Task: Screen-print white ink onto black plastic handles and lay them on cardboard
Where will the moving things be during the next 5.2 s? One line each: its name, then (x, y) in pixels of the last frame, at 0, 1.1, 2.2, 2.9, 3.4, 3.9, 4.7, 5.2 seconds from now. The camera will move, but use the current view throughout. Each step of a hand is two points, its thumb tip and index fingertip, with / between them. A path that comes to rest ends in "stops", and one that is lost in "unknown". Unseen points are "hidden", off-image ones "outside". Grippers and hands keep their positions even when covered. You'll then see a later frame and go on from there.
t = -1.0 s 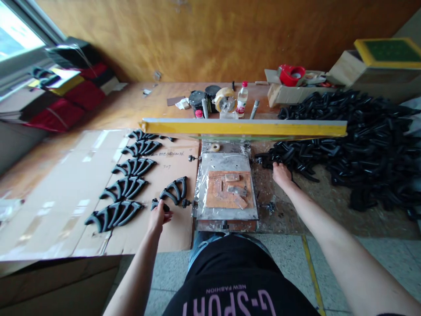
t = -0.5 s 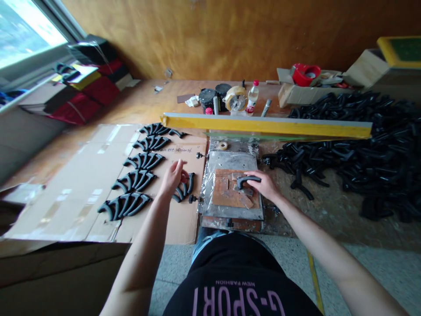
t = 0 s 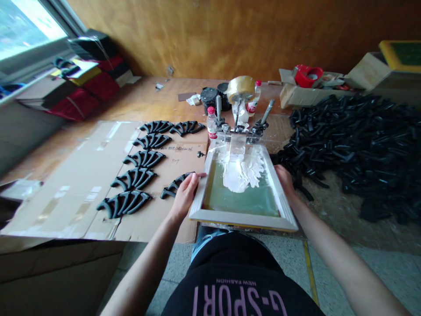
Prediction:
aluminium screen-printing frame with yellow tape: (240, 185) (237, 184) (269, 132) stops
ink-covered squeegee: (238, 146) (237, 157) hidden (235, 119) stops
bunch of black plastic handles: (176, 186) (176, 186) (176, 186) (177, 186) (175, 180) (176, 181) (189, 143) (185, 143)
left hand: (197, 175)/(205, 174) (207, 188)/(204, 179) (178, 196)/(185, 202) (165, 195)/(179, 204) (165, 190)/(177, 199) (166, 191)/(175, 198) (170, 194)/(176, 201) (174, 197)/(179, 203)
right hand: (263, 173)/(258, 169) (233, 171)/(228, 161) (189, 200)/(191, 200) (169, 200)/(175, 191) (169, 192)/(175, 186) (169, 192)/(176, 186) (178, 150)/(186, 146) (180, 152)/(182, 145)

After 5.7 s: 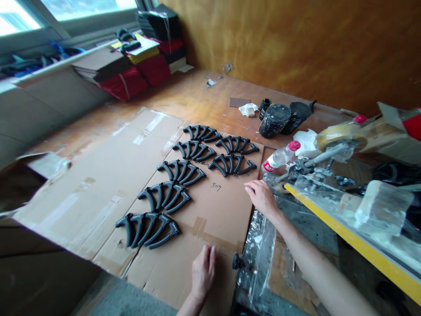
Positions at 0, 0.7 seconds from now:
right hand: (247, 187)/(243, 185) (232, 167)/(231, 168)

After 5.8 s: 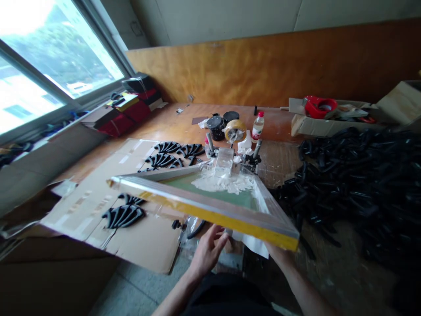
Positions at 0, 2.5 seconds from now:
clear plastic bottle with pink cap: (208, 147) (155, 189)
white wiping cloth: (253, 243) (215, 227)
left hand: (226, 236)/(227, 229) (170, 202)/(165, 192)
right hand: (252, 224)/(254, 213) (221, 223)/(222, 216)

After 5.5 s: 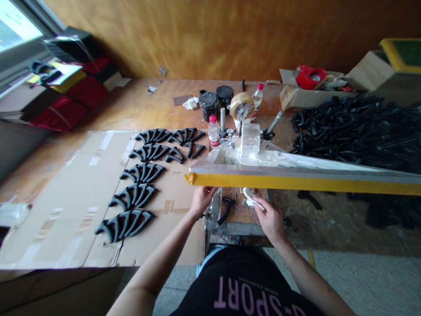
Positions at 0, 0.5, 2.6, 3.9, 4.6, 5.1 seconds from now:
aluminium screen-printing frame with yellow tape: (283, 170) (283, 170) (283, 170) (259, 204) (245, 201) (247, 202)
ink-covered squeegee: (250, 140) (250, 140) (250, 140) (250, 140) (254, 200) (253, 189)
white wiping cloth: (252, 198) (222, 198) hidden hidden hidden hidden
left hand: (217, 187)/(215, 188) (224, 216)/(224, 212) (239, 207)/(236, 209) (205, 194)/(212, 192) (215, 207)/(212, 197) (215, 207)/(212, 198)
right hand: (255, 204)/(250, 198) (228, 209)/(217, 203) (285, 178)/(285, 175) (280, 185)/(273, 185) (254, 208)/(250, 211) (246, 201)/(242, 198)

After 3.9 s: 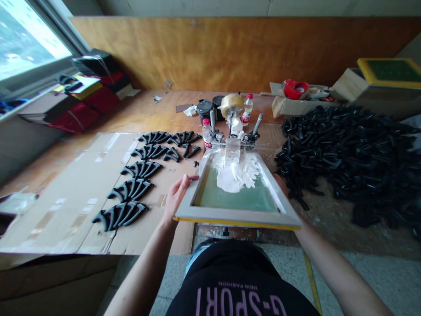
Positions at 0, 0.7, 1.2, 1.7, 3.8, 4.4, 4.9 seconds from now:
aluminium screen-printing frame with yellow tape: (234, 186) (227, 191) (228, 191) (247, 157) (238, 147) stops
ink-covered squeegee: (232, 150) (237, 191) (236, 180) (234, 136) stops
black plastic handle: hidden hidden hidden (234, 192) (186, 149) (181, 148) hidden
left hand: (189, 177)/(198, 179) (204, 198)/(203, 192) (203, 197)/(202, 191) unknown
right hand: (263, 179)/(257, 180) (238, 199)/(235, 203) (230, 192)/(227, 189) (261, 164)/(262, 169) (187, 149)/(192, 146) (183, 152)/(187, 148) (252, 181)/(250, 181)

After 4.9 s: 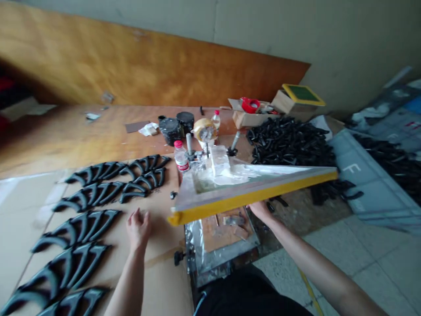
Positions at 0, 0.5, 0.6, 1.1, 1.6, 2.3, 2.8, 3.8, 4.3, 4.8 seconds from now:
aluminium screen-printing frame with yellow tape: (240, 185) (240, 185) (240, 185) (240, 185) (238, 220) (228, 219) (235, 224) (244, 177) (244, 177) (244, 226)
ink-covered squeegee: (219, 162) (219, 162) (219, 162) (219, 162) (219, 162) (235, 214) (225, 190) (216, 153) stops
black plastic handle: hidden (287, 188) (286, 186) (227, 217) hidden hidden hidden (183, 223) (175, 242) hidden
right hand: (243, 199)/(239, 199) (277, 189)/(278, 186) (279, 187)/(279, 183) (231, 219)/(222, 216) (251, 184)/(246, 179) (234, 225)/(233, 230) (221, 199)/(214, 190) (251, 208)/(251, 212) (241, 211)/(236, 207) (251, 195)/(242, 197)

